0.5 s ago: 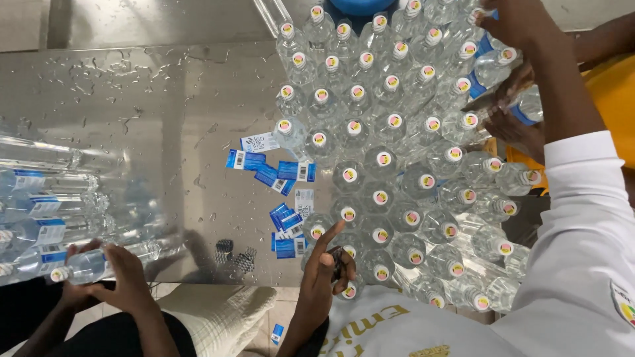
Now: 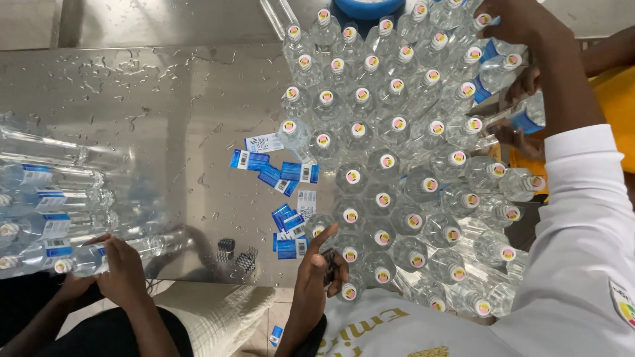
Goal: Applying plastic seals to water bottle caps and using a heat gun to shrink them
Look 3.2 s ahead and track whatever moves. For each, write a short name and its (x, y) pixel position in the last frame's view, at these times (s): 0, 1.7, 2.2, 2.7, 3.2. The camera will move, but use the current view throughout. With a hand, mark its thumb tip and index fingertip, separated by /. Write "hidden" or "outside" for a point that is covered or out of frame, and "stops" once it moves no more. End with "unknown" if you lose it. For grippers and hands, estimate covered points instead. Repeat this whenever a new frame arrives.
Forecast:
bunch of plastic cap seals: (330, 268) (310, 256) (319, 257) (340, 247) (352, 252)
left hand: (317, 256)/(338, 227) (294, 240)/(320, 218) (304, 240)/(328, 215) (334, 240)/(324, 203) (349, 237)/(347, 205)
right hand: (480, 35)/(475, 17) outside outside (339, 246)/(321, 224) (400, 145)/(387, 132)

